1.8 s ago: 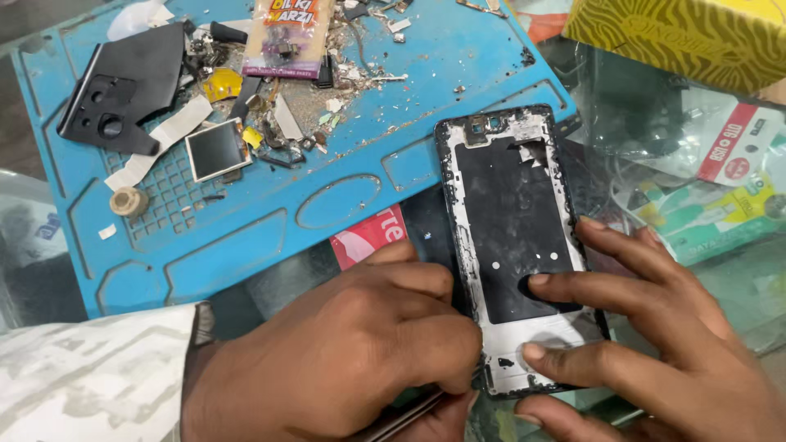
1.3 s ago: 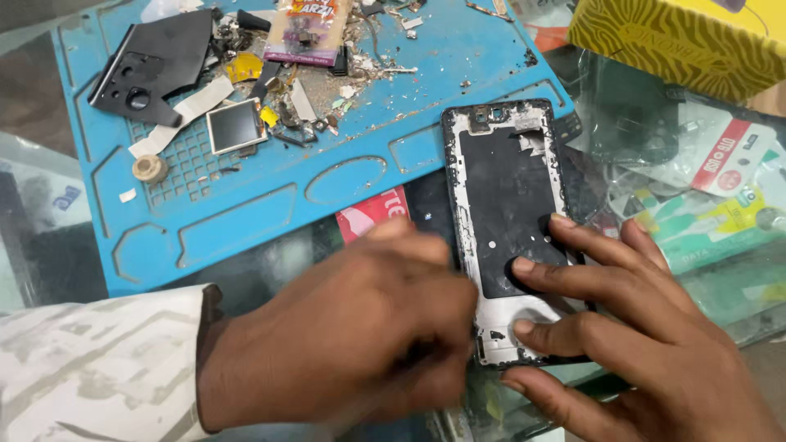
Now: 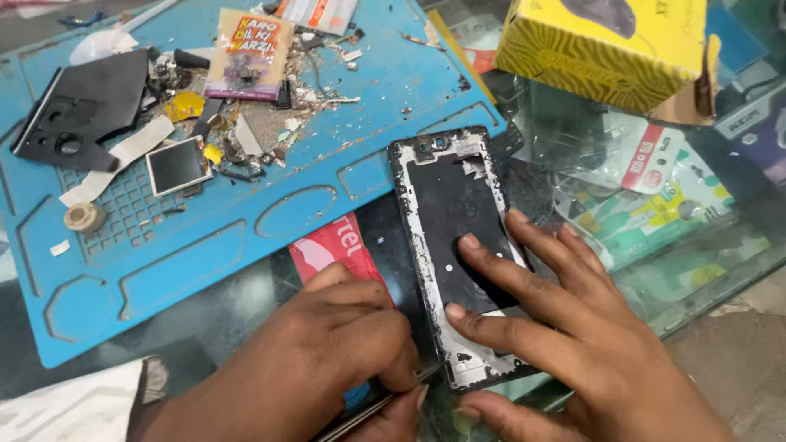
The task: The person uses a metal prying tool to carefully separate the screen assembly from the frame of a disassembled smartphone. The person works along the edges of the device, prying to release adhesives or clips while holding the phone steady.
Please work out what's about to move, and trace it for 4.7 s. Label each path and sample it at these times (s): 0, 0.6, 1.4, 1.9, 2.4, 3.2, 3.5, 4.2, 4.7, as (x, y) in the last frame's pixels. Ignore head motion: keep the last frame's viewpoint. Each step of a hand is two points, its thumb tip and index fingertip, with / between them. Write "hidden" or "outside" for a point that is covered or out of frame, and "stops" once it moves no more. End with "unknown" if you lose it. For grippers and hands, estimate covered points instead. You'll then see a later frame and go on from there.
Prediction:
disassembled smartphone frame: (464, 258) (478, 256) (483, 262) stops
metal tweezers: (366, 413) (383, 396) (401, 406) (392, 401) (406, 415) hidden hidden hidden hidden
left hand: (417, 418)/(391, 401) (416, 394)/(379, 384) (415, 412)/(393, 394) (422, 403)/(390, 383) (420, 424)/(401, 406) (411, 414)/(386, 404) (411, 410)/(385, 404) (418, 410)/(389, 402) (413, 404)/(388, 400)
right hand: (474, 405)/(459, 326) (508, 403)/(462, 322) (500, 400)/(447, 300) (496, 405)/(448, 304) (489, 426)/(447, 301) (491, 430)/(450, 271) stops

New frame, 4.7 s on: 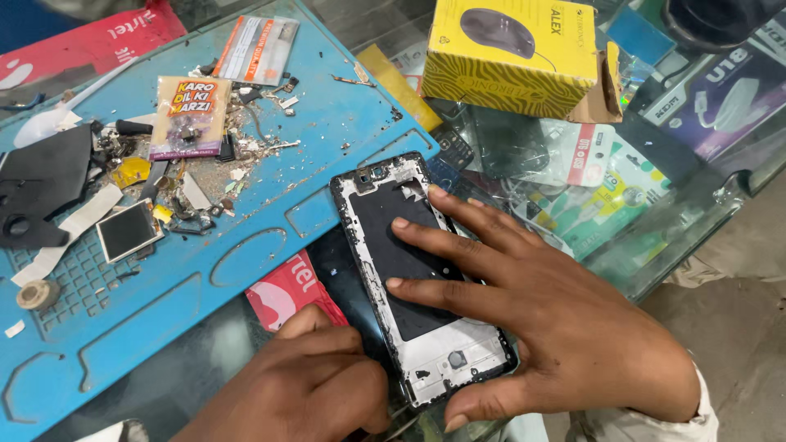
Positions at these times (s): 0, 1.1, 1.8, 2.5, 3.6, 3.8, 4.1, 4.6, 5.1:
disassembled smartphone frame: (424, 277) (414, 276) (413, 275) (415, 275) (428, 299) (446, 316) (443, 305) (474, 325) (449, 307)
metal tweezers: hidden outside outside outside (293, 435) (338, 441) (332, 425) (318, 387) (319, 374)
left hand: (379, 423)/(352, 424) outside/(357, 441) outside (366, 441)/(348, 437) (355, 411)/(358, 383) outside/(376, 398) (383, 396)/(379, 352) (376, 382)/(367, 343) (364, 365)/(358, 313)
right hand: (451, 432)/(392, 290) (449, 427)/(386, 288) (449, 424)/(390, 295) (449, 424)/(389, 294) outside/(419, 316) (479, 390)/(443, 321) outside/(458, 323) (459, 427)/(475, 341) outside/(474, 389)

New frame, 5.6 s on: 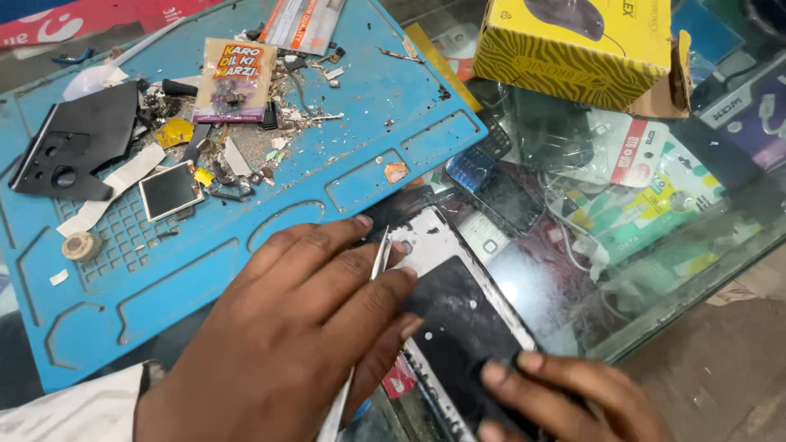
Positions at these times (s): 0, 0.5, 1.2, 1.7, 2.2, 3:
disassembled smartphone frame: (464, 338) (456, 345) (430, 370) (439, 373) stops
metal tweezers: (356, 344) (345, 370) (369, 375) (352, 361) (346, 365) (343, 360)
left hand: (406, 331)/(405, 281) (398, 341)/(395, 297) (417, 341)/(403, 334) (410, 356)/(387, 346) (409, 352)/(382, 343) (405, 330)/(379, 326)
right hand: (483, 413)/(478, 371) (464, 420)/(450, 405) (471, 423)/(447, 401) (465, 414)/(462, 402) (472, 415)/(459, 405) (471, 417)/(463, 406)

